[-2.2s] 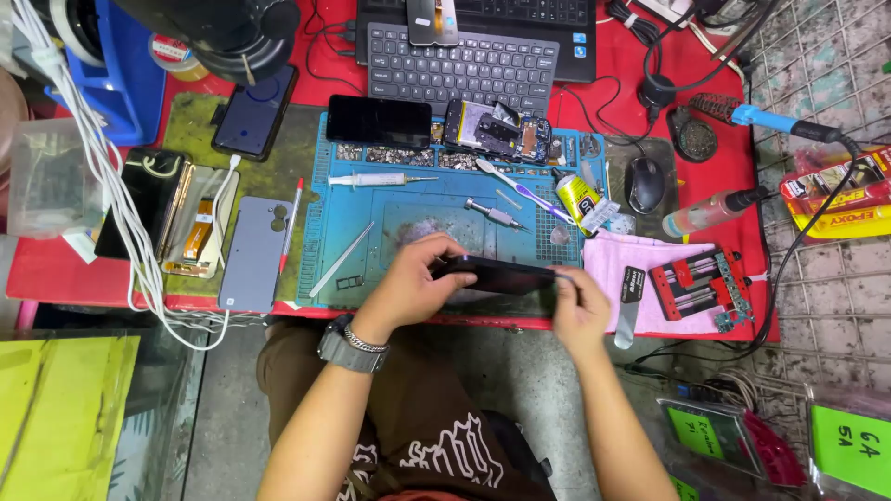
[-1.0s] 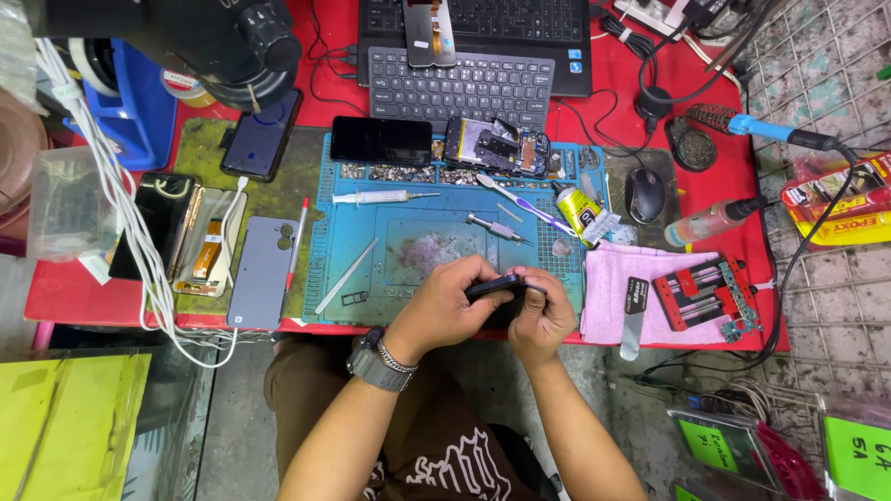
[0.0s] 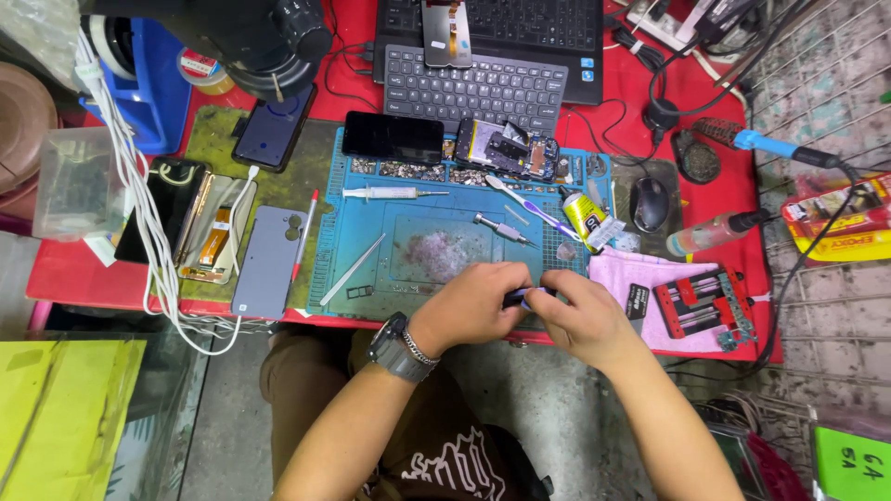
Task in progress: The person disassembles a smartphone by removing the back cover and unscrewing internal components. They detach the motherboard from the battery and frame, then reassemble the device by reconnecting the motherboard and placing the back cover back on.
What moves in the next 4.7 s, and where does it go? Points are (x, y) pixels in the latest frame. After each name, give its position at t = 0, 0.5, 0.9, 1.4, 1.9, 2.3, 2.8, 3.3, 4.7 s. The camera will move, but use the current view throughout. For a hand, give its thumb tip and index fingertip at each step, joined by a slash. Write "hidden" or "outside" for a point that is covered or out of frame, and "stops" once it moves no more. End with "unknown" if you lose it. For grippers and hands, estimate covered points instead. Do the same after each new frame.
black smartphone with exposed battery: (523, 296) (528, 286) (512, 280) (511, 285) (520, 298) (519, 278) (475, 283) (501, 312) (485, 303)
small blue pry pick: (551, 290) (566, 292) (529, 280) (571, 269) (614, 257) (649, 247) (549, 310) (549, 298) (549, 298)
left hand: (519, 305)/(520, 298) (526, 291)/(532, 282) (517, 286)/(526, 282) (510, 292)/(516, 294) (525, 319)/(522, 266) (514, 307)/(497, 251) (490, 300)/(480, 279) (512, 326)/(507, 324) (487, 312)/(489, 304)
right hand: (542, 293)/(527, 297) (563, 287)/(563, 283) (530, 275)/(527, 272) (537, 293)/(522, 279) (540, 289)/(531, 280) (652, 249)/(644, 245) (528, 314)/(532, 288) (511, 376)/(505, 337) (508, 361)/(495, 337)

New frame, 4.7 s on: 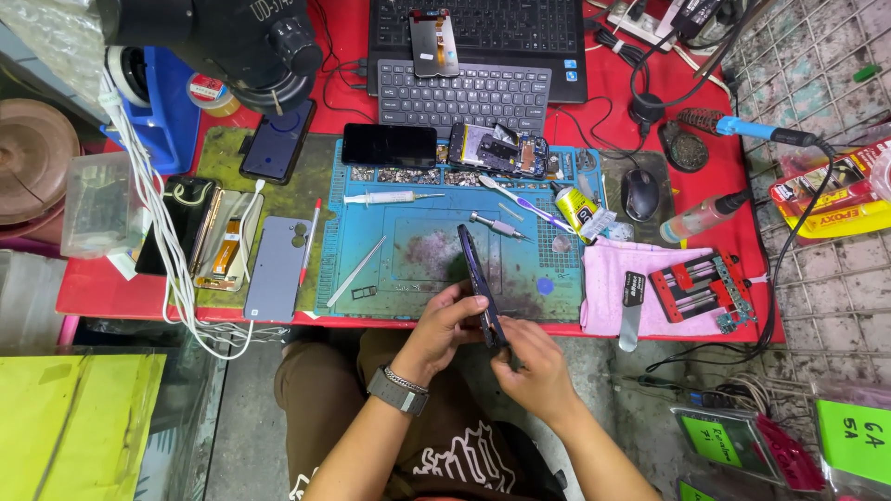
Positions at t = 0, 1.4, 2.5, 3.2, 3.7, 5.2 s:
black smartphone with exposed battery: (483, 292) (479, 294) (476, 316) (496, 312) (495, 289) (489, 286)
silver precision screwdriver: (498, 225) (498, 225) (498, 225) (498, 225) (498, 225) (514, 289)
left hand: (485, 300)/(487, 293) (468, 319)/(488, 298) (446, 337)/(504, 298) (481, 324)/(495, 313) (472, 313)/(467, 308) (469, 303)/(467, 272)
right hand: (508, 346)/(493, 323) (496, 360)/(484, 339) (478, 390)/(475, 367) (510, 310)/(516, 284) (529, 316)/(551, 294) (510, 290)/(517, 282)

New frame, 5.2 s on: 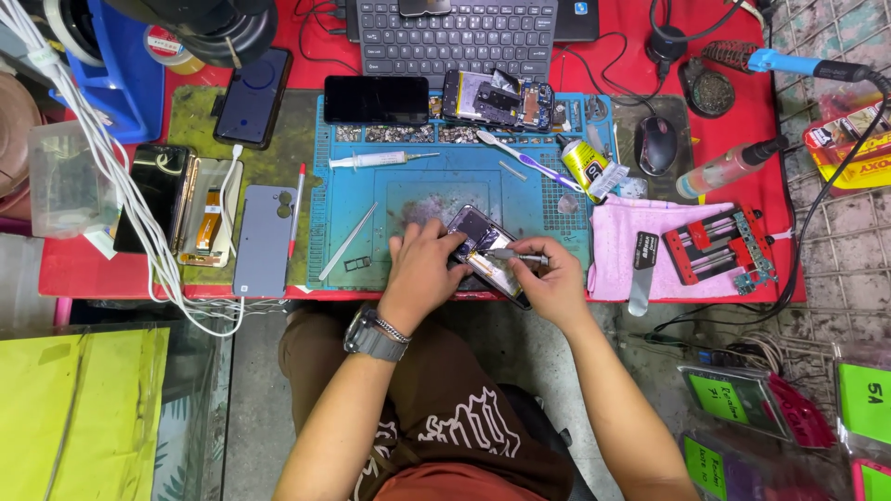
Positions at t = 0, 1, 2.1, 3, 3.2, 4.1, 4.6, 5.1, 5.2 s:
black smartphone with exposed battery: (489, 253) (505, 263) (505, 263) (505, 263) (503, 263) (487, 252) stops
silver precision screwdriver: (515, 256) (614, 221) (607, 219) (604, 224) (586, 238) (504, 275) (506, 271) (507, 265) (510, 272)
left hand: (467, 272)/(464, 240) (542, 186)/(542, 185) (494, 217)/(481, 213) (491, 175)/(495, 171) (459, 250)/(461, 230) (464, 270)/(468, 249) stops
right hand: (511, 257)/(518, 248) (619, 225)/(624, 216) (608, 222)/(616, 215) (600, 225)/(606, 218) (576, 240)/(592, 240) (501, 282)/(496, 269) (496, 278)/(498, 266) (496, 270)/(497, 262) (494, 276)/(501, 269)

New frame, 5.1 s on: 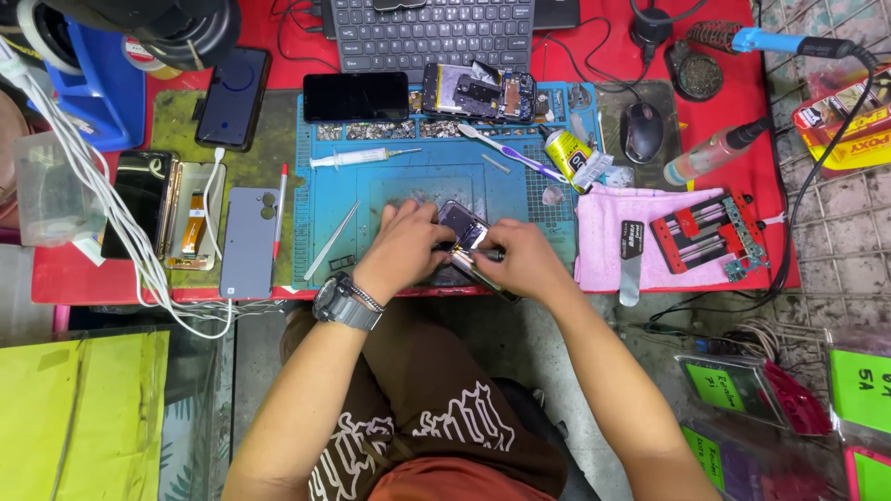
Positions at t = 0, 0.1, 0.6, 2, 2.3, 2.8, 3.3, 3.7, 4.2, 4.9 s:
right hand: (478, 259)/(480, 251) (477, 265)/(484, 258) (474, 267)/(468, 257) (464, 264)/(478, 259) (459, 258)/(473, 254) (466, 264)/(471, 260) (459, 260)/(472, 259) (463, 265)/(472, 264) stops

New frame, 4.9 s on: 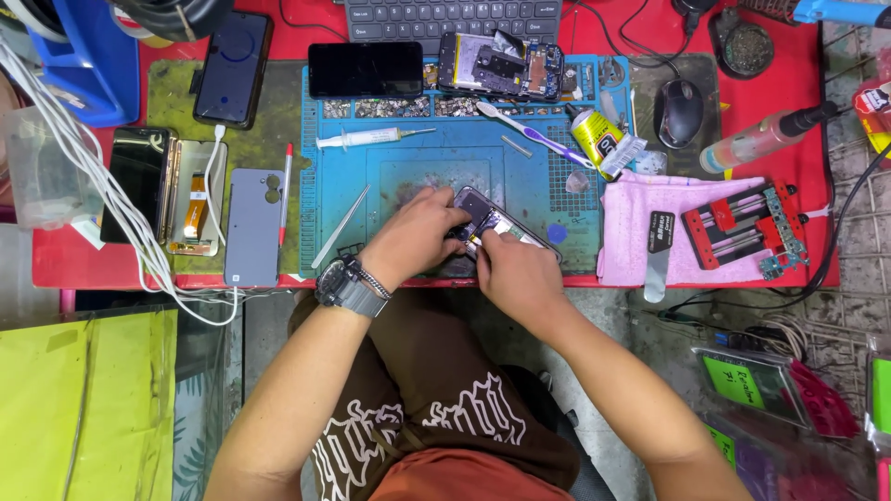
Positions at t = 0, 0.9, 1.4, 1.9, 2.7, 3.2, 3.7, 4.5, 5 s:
black smartphone with exposed battery: (500, 230) (501, 232) (497, 240) (491, 234) (495, 239) (472, 217) (479, 213) (473, 212) (479, 221)
silver precision screwdriver: hidden hidden (571, 225) (556, 208) (556, 208) (561, 214) (545, 211) (500, 226) (520, 216)
left hand: (462, 252)/(463, 223) (459, 248)/(462, 217) (462, 259)/(440, 210) (465, 255)/(443, 210) (477, 255)/(449, 215) (452, 213)/(441, 177) (466, 213)/(464, 178) (461, 205)/(461, 168) (469, 216)/(478, 183)
right hand: (478, 254)/(491, 259) (471, 246)/(486, 249) (567, 235)/(571, 213) (501, 284)/(522, 220) (497, 278)/(534, 222) (557, 234)/(574, 213) (563, 239)/(542, 229) (523, 251)/(513, 231) (548, 224)/(530, 212)

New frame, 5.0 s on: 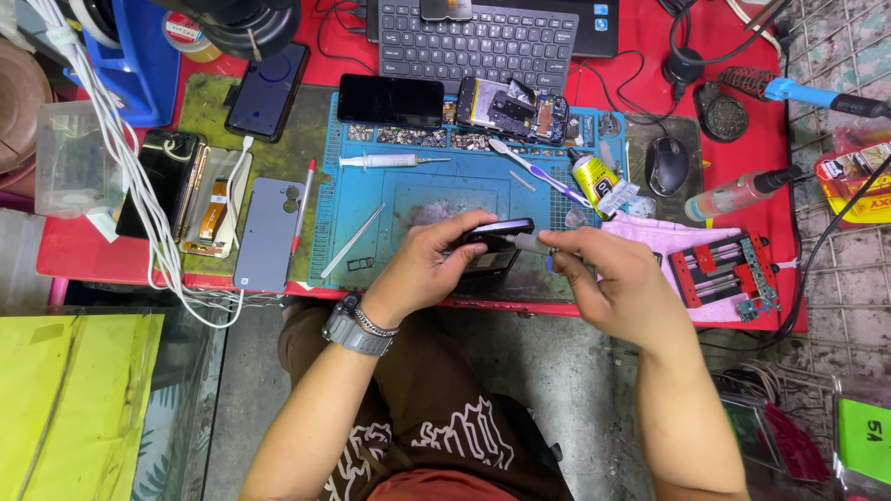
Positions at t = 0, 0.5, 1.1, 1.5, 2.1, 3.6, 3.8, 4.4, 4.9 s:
black smartphone with exposed battery: (493, 246) (493, 251) (496, 248) (499, 253) (500, 255) (506, 365) (516, 384) (523, 401) (531, 405)
silver precision screwdriver: (533, 244) (538, 236) (530, 247) (540, 247) (545, 241) (549, 232) (541, 236) stops
left hand: (484, 241)/(496, 211) (489, 246)/(501, 217) (489, 251)/(500, 220) (488, 259)/(502, 230) (490, 260)/(505, 231) (478, 327)/(471, 266) (475, 342)/(473, 282) (459, 341)/(480, 296) (467, 348)/(491, 306)
right hand: (558, 252)/(542, 240) (572, 234)/(549, 228) (561, 258)/(537, 248) (569, 246)/(543, 241) (570, 236)/(548, 237) (560, 249)/(559, 231) (556, 285)/(549, 270) (576, 416)/(548, 386) (590, 414)/(568, 387)

